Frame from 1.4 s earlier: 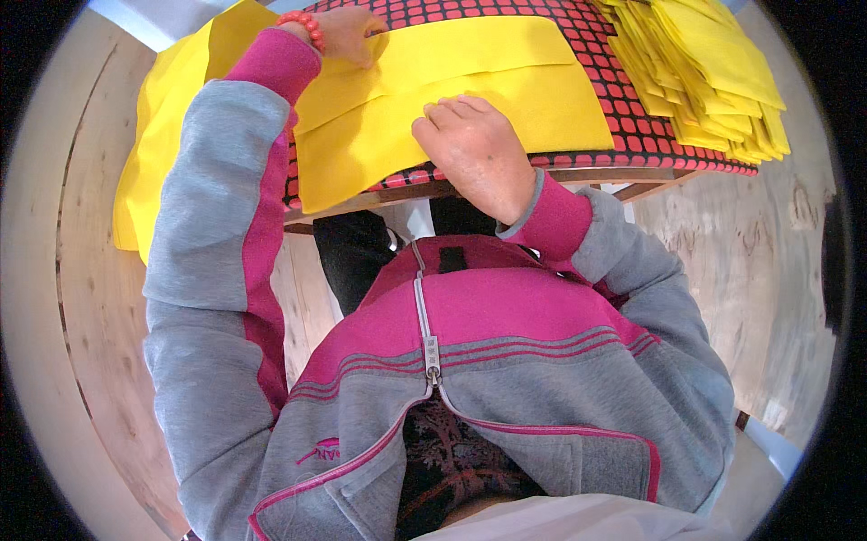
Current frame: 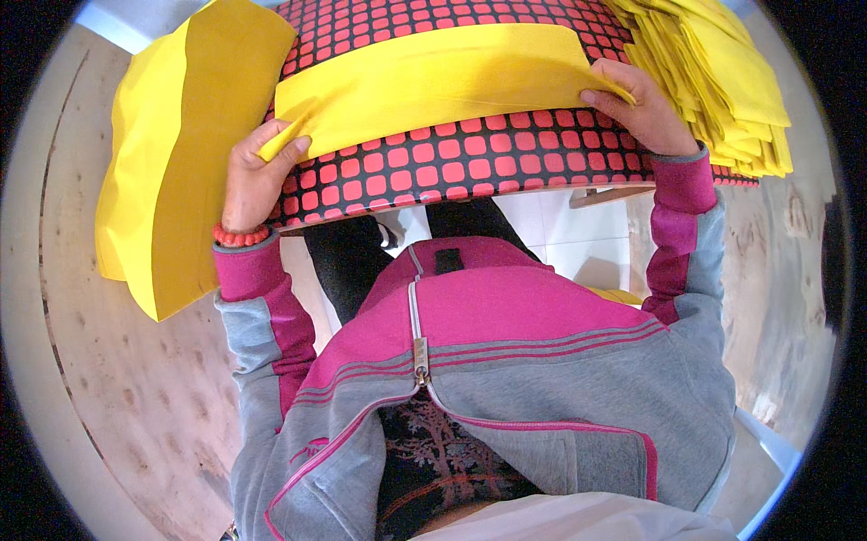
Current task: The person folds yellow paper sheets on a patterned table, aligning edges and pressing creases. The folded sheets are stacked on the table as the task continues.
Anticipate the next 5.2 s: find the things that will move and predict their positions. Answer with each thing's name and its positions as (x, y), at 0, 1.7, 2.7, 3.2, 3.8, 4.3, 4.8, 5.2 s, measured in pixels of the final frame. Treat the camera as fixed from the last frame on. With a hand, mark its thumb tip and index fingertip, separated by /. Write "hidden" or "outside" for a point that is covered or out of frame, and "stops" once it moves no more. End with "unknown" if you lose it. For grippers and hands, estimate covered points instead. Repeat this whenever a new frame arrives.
yellow paper sheet: (444, 73) (429, 78) (455, 70) (458, 71) (458, 70) (458, 71) (452, 73) (427, 80)
left hand: (304, 142)/(309, 124) (297, 110)/(266, 85) (470, 107)/(462, 57) (464, 98)/(464, 55) (467, 106)/(470, 61) (454, 96)/(463, 57) (461, 101)/(464, 61) (467, 100)/(471, 60)
right hand: (584, 98)/(576, 83) (579, 66)/(583, 35) (570, 68)/(581, 32) (471, 125)/(474, 87) (528, 123)/(553, 112) (469, 138)/(481, 117) (551, 123)/(566, 103) (528, 74)/(519, 49)

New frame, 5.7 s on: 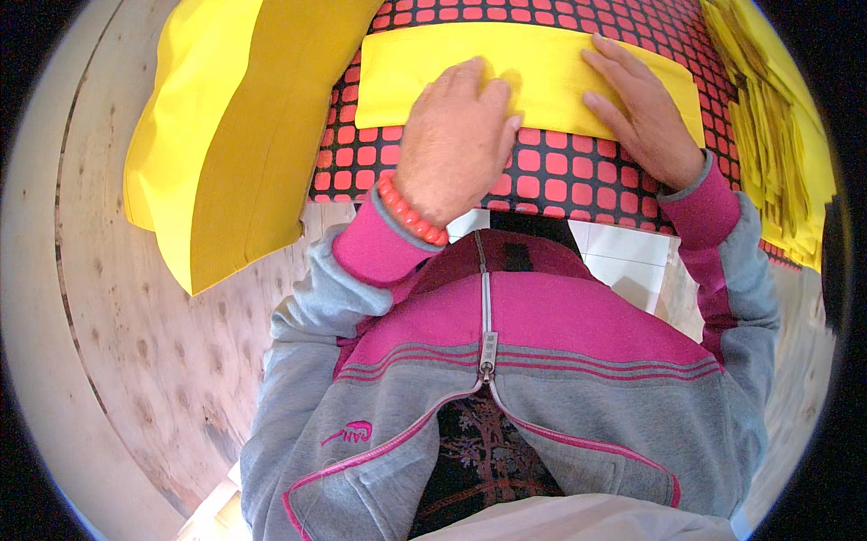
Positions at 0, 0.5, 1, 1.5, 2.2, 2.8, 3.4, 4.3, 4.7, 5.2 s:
yellow paper sheet: (534, 76) (535, 76) (538, 77) (535, 78) (543, 70) (552, 71) (532, 72) (545, 71) (553, 71) (552, 114)
left hand: (513, 122)/(502, 88) (436, 136)/(413, 121) (439, 113)/(413, 104) (537, 62)/(507, 14) (452, 68)/(407, 25) (454, 67)/(413, 22) (544, 64)/(508, 12) (445, 70)/(406, 29) (441, 64)/(405, 23) (527, 219)/(549, 223)
right hand: (591, 96)/(590, 55) (583, 113)/(592, 53) (585, 103)/(591, 55) (581, 104)/(588, 53) (518, 68)/(523, 32) (653, 80)/(658, 50) (656, 80)/(660, 49) (526, 65)/(523, 31) (661, 81)/(664, 55) (658, 134)/(668, 135)

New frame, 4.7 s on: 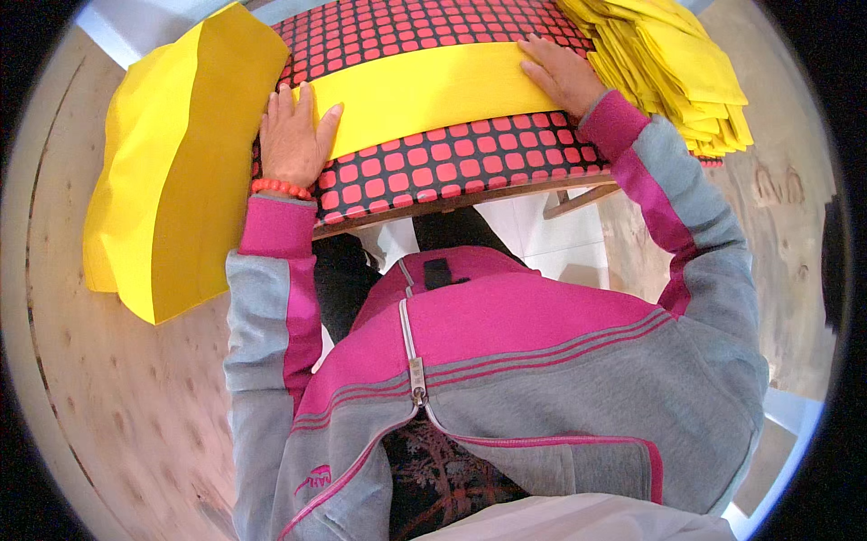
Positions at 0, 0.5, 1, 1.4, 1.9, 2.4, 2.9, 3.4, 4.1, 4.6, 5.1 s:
yellow paper sheet: (427, 88) (432, 122) (431, 156) (400, 31) (391, 36) (394, 70) (386, 87) (390, 92) (391, 98) (389, 82) (451, 94)
left hand: (334, 108)/(301, 81) (428, 207)/(455, 211) (415, 175)/(435, 149) (362, 18)/outside (376, 51)/(380, 33) (373, 104)/(382, 102) (358, 141)/(325, 104) (407, 169)/(386, 114) (403, 223)/(405, 143) (367, 200)/(389, 153) (483, 200)/(487, 171)
right hand: (521, 63)/(521, 41) (523, 101)/(537, 101) (426, 89)/(407, 117) outside outside (420, 39)/(405, 47) (441, 33)/(440, 41) (364, 104)/(340, 87) (380, 5)/outside (425, 69)/(415, 50) (489, 219)/(452, 203)

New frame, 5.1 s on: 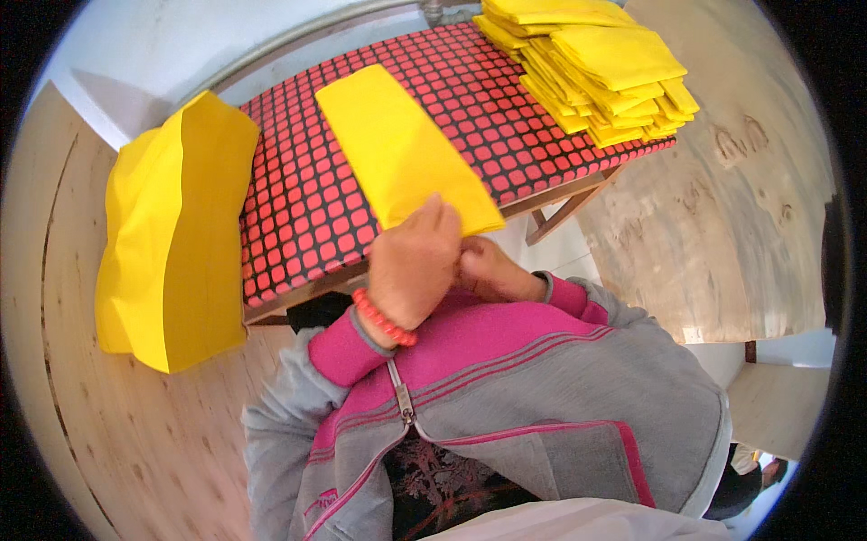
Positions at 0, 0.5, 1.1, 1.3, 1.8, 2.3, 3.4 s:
yellow paper sheet: (401, 149) (420, 161) (467, 128) (496, 77) (659, 8) (639, 28) (655, 56)
left hand: (446, 237)/(444, 211) (455, 264)/(443, 221) (372, 218)/(363, 201) (359, 215)/(355, 200) (350, 221)/(350, 206) stops
right hand: (453, 254)/(420, 246) (473, 215)/(455, 202) (562, 183)/(551, 175) (607, 148)/(582, 135) (700, 56)/(683, 42) (680, 65)/(665, 56) (711, 105)/(700, 108)

